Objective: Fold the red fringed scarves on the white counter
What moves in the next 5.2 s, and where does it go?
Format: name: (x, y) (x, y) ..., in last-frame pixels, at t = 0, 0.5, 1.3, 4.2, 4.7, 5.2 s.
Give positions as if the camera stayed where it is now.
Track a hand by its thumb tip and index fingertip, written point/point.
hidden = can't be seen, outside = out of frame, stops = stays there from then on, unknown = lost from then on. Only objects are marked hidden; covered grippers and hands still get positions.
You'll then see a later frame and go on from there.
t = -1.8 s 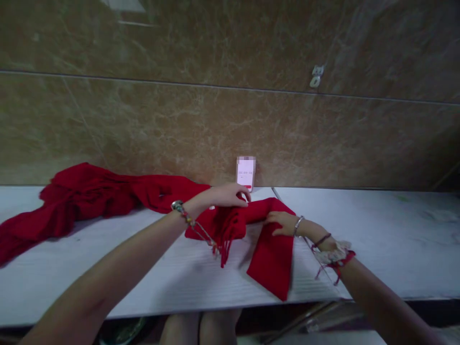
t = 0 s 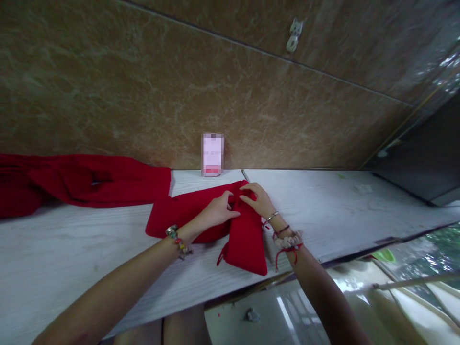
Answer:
red fringed scarf: (234, 222) (233, 220) (232, 217) (221, 230) (225, 229) (240, 218)
left hand: (239, 212)/(234, 199) (231, 208)/(232, 198) (225, 207)/(230, 198) (171, 206)/(178, 189) (201, 243)/(210, 213) (230, 232)/(236, 219)
right hand: (240, 196)/(239, 191) (252, 221)/(248, 221) (263, 215)/(260, 219) (249, 236)/(238, 220) unknown

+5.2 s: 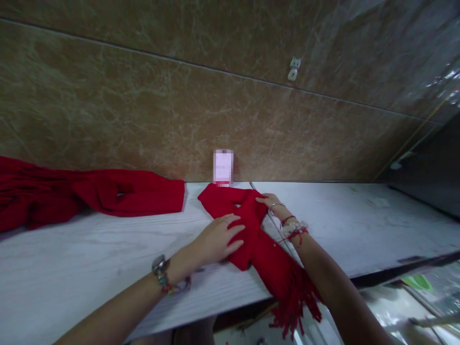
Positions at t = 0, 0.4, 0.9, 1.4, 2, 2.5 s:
red fringed scarf: (250, 230) (250, 224) (246, 223) (241, 230) (239, 229) (240, 238)
left hand: (241, 243)/(246, 230) (237, 258)/(253, 252) (246, 261)/(248, 262) (221, 239)/(224, 222) (213, 235)/(220, 219) (213, 227)/(220, 229)
right hand: (256, 200)/(255, 199) (256, 200)/(255, 199) (255, 200)/(255, 198) (258, 200)/(258, 193) (258, 268)/(244, 262) (249, 223)/(242, 213)

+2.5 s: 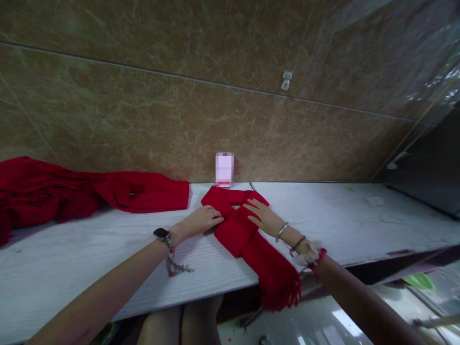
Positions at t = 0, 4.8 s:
red fringed scarf: (241, 232) (293, 202)
left hand: (216, 222)/(223, 224) (265, 210)/(267, 200)
right hand: (248, 219)/(242, 210) (323, 238)/(311, 229)

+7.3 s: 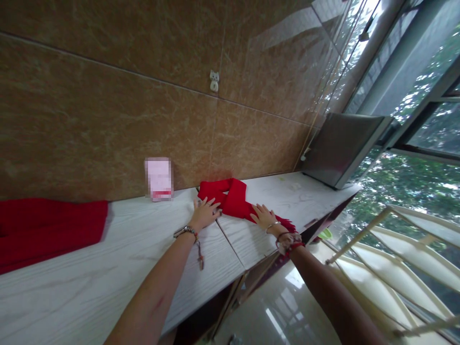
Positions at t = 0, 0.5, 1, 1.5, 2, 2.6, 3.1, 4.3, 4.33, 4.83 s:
red fringed scarf: (40, 233) (40, 233) (40, 233) (40, 233) outside (3, 262) (24, 257) (84, 230) (85, 230) (68, 247)
left hand: (219, 212)/(220, 204) (219, 212)/(219, 203) (164, 238)/(173, 227) outside (3, 270)/(6, 247) outside outside outside outside outside
right hand: (253, 215)/(252, 206) (271, 217)/(270, 212) (196, 215)/(194, 204) (104, 236)/(99, 223) (96, 239)/(87, 237) (166, 197)/(162, 197) (97, 246)/(99, 228) (103, 241)/(101, 233) (104, 241)/(102, 237) (78, 254)/(71, 257)

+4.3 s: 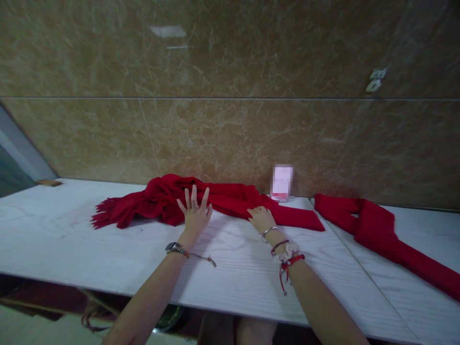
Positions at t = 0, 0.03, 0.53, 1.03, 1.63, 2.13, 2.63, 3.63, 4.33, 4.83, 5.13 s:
red fringed scarf: (241, 207) (241, 207) (235, 214) (283, 203) (264, 201) (270, 209) (267, 207) (279, 215) (303, 230) stops
bunch of red fringed scarves: (158, 201) (158, 201) (160, 199) (169, 198) (169, 197) (170, 198) (171, 198) (171, 199) (181, 201) (160, 194) (157, 194)
left hand: (209, 204)/(208, 190) (211, 205)/(211, 190) (192, 199)/(178, 185) (185, 205)/(184, 187) (196, 199)/(191, 186) (195, 199)/(189, 186) (199, 200)/(194, 187) (198, 200)/(190, 187) (175, 197)/(158, 192) (155, 194)/(139, 189) (153, 193)/(140, 188)
right hand: (249, 219)/(246, 213) (249, 219)/(246, 215) (240, 221)/(235, 221) (330, 198)/(334, 188) (264, 202)/(265, 188) (271, 205)/(269, 194) (261, 212)/(248, 194) (281, 218)/(273, 210) (218, 199)/(233, 188) (171, 206)/(181, 189) (169, 203)/(176, 187)

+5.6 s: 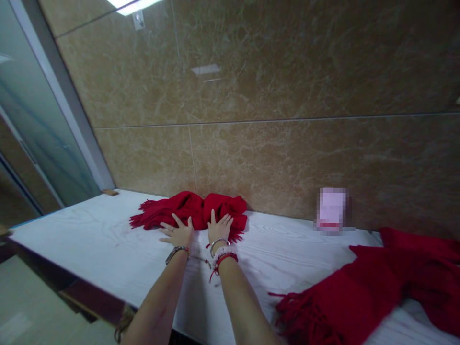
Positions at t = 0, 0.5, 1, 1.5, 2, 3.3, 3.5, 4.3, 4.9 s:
red fringed scarf: (385, 278) (385, 278) (385, 278) (385, 278) (385, 278) (385, 278) (385, 278) (385, 278) (368, 286)
left hand: (188, 217)/(171, 216) (188, 225)/(169, 222) (196, 220)/(181, 212) (200, 214)/(188, 205) unknown
right hand: (209, 223)/(213, 210) (218, 228)/(222, 209) (213, 239)/(222, 216) unknown

